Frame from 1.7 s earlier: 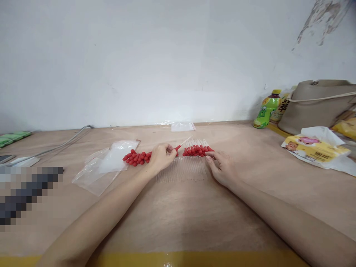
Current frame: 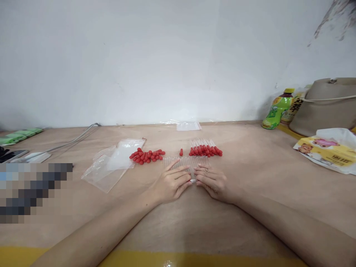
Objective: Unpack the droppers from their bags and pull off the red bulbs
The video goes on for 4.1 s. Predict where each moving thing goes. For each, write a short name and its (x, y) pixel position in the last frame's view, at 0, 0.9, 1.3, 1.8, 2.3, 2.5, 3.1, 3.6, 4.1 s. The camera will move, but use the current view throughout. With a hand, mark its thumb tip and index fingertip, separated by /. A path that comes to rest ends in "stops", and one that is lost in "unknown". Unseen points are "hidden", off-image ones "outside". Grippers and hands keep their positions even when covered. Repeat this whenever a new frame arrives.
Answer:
red rubber bulb: (189, 181) (141, 141) hidden hidden hidden hidden hidden hidden hidden
clear glass dropper tube: (195, 181) (215, 161) (214, 168) hidden hidden hidden hidden hidden hidden
red rubber bulb: (181, 153) (181, 153) (181, 153) (181, 153) (181, 153) (182, 149) (181, 175) (186, 181) (186, 184)
clear glass dropper tube: (181, 145) (181, 145) (181, 145) (181, 145) (181, 145) (184, 144) (194, 171) (192, 181) (192, 184)
left hand: (190, 183)/(193, 181) (144, 142)/(142, 139) (148, 150)/(143, 150) (151, 142)/(148, 145) (185, 153)/(178, 155) (183, 150)/(178, 154) (176, 177)/(175, 175) (186, 185)/(189, 178) (185, 187)/(190, 182)
right hand: (199, 183)/(193, 180) (222, 165)/(218, 162) (219, 165)/(216, 167) (217, 165)/(215, 168) (214, 166)/(213, 169) (214, 163)/(212, 166) (200, 179)/(195, 164) (194, 182)/(191, 180) (193, 187)/(190, 186)

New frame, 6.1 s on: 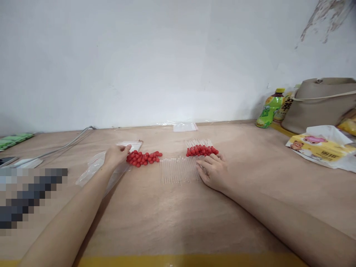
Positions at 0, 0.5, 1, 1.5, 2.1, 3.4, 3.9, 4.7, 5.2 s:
red rubber bulb: hidden hidden (191, 150) (176, 171) (185, 181) (182, 184) (168, 179) (122, 146) hidden
clear glass dropper tube: hidden hidden (192, 143) (191, 168) (190, 181) (190, 185) (205, 174) (200, 164) hidden
left hand: (131, 146)/(130, 151) (171, 149)/(169, 148) (194, 151)/(191, 149) (173, 175)/(175, 170) (186, 185)/(189, 178) (182, 186)/(186, 183) (170, 179)/(175, 177) (125, 148)/(120, 146) (124, 147)/(126, 149)
right hand: (199, 166)/(198, 164) (196, 171)/(198, 168) (206, 159)/(206, 163) (195, 177)/(192, 161) (191, 182)/(190, 180) (196, 187)/(189, 183) (205, 174)/(198, 172) (200, 163)/(197, 163) (191, 174)/(194, 165)

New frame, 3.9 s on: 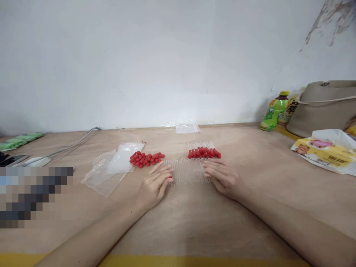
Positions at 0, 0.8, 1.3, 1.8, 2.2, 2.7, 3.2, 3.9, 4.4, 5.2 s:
red rubber bulb: (170, 179) (126, 147) hidden hidden hidden hidden hidden hidden hidden hidden
clear glass dropper tube: (207, 176) (201, 166) hidden hidden hidden hidden hidden hidden hidden hidden
red rubber bulb: hidden hidden hidden hidden (188, 152) (177, 164) (181, 178) (185, 184) (183, 186) (133, 148)
clear glass dropper tube: hidden hidden hidden hidden (191, 145) (191, 158) (193, 179) (191, 183) (191, 186) (197, 164)
left hand: (172, 180)/(177, 179) (128, 148)/(123, 146) (128, 147)/(129, 149) (183, 160)/(180, 157) (195, 155)/(187, 154) (173, 168)/(176, 165) (180, 183)/(184, 171) (185, 186)/(189, 184) (182, 187)/(186, 188) (134, 147)/(130, 145)
right hand: (206, 176)/(200, 173) (202, 165)/(199, 164) (193, 176)/(196, 167) (205, 167)/(207, 165) (210, 161)/(211, 165) (207, 167)/(204, 157) (196, 181)/(192, 177) (194, 185)/(191, 187) (198, 188)/(192, 187) (200, 164)/(196, 163)

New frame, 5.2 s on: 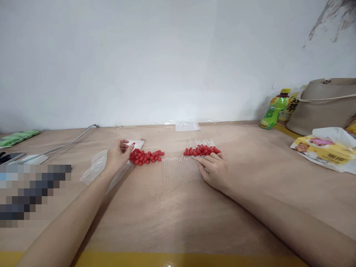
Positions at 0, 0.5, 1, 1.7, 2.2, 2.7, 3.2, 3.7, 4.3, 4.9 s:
red rubber bulb: (185, 153) (185, 153) (185, 153) (178, 148) (180, 173) (184, 178) (186, 181) (184, 183) (158, 164) (140, 150)
clear glass dropper tube: hidden hidden hidden (184, 143) (193, 174) (190, 178) (191, 181) (190, 183) (196, 161) (197, 163)
left hand: (133, 145)/(129, 143) (128, 144)/(128, 146) (180, 156)/(177, 156) (176, 151)/(174, 155) (173, 177)/(176, 174) (185, 181)/(188, 176) (185, 183)/(188, 180) (183, 184)/(186, 183) (154, 157)/(159, 152) (147, 147)/(145, 150)
right hand: (201, 162)/(196, 161) (190, 175)/(193, 165) (206, 162)/(207, 166) (207, 161)/(206, 164) (195, 177)/(191, 167) (192, 179)/(188, 175) (193, 183)/(188, 182) (195, 186)/(190, 182) (202, 166)/(197, 160) (198, 163)/(194, 163)

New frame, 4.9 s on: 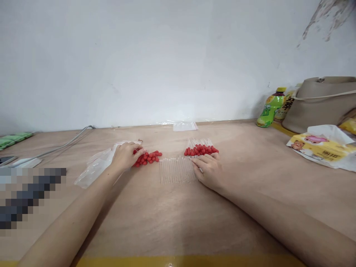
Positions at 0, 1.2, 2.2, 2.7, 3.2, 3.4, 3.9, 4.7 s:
red rubber bulb: hidden (185, 151) (179, 176) (182, 180) (181, 182) (181, 183) (178, 183) hidden
clear glass dropper tube: hidden (188, 144) (191, 174) (187, 180) (187, 182) (187, 183) (188, 183) (197, 164)
left hand: (144, 148)/(141, 151) (186, 153)/(183, 156) (173, 180)/(178, 174) (183, 184)/(186, 179) (182, 185)/(185, 183) (181, 185)/(184, 184) (178, 186)/(182, 184) (162, 151)/(158, 151)
right hand: (195, 163)/(192, 163) (199, 165)/(199, 169) (192, 175)/(188, 173) (189, 182)/(185, 180) (190, 184)/(186, 183) (190, 185)/(186, 183) (195, 185)/(189, 182) (198, 164)/(195, 166)

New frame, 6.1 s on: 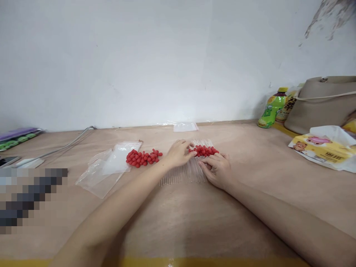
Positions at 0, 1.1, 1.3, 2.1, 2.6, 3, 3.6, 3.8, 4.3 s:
red rubber bulb: (191, 150) (179, 176) (178, 177) (183, 181) (182, 183) (182, 182) (181, 186) (180, 188) (172, 183)
clear glass dropper tube: (194, 143) (192, 176) (191, 177) (188, 181) (188, 183) (188, 182) (187, 186) (187, 188) (191, 182)
left hand: (196, 153)/(194, 148) (171, 179)/(175, 175) (178, 184)/(182, 173) (183, 184)/(187, 181) (181, 186)/(185, 184) (183, 186)/(186, 182) (180, 187)/(185, 188) (179, 189)/(184, 189) (171, 184)/(174, 186)
right hand: (202, 162)/(202, 166) (194, 175)/(193, 173) (192, 177)/(194, 177) (190, 184)/(185, 182) (191, 186)/(186, 184) (189, 185)/(182, 180) (191, 188)/(185, 188) (192, 190)/(186, 188) (199, 185)/(193, 182)

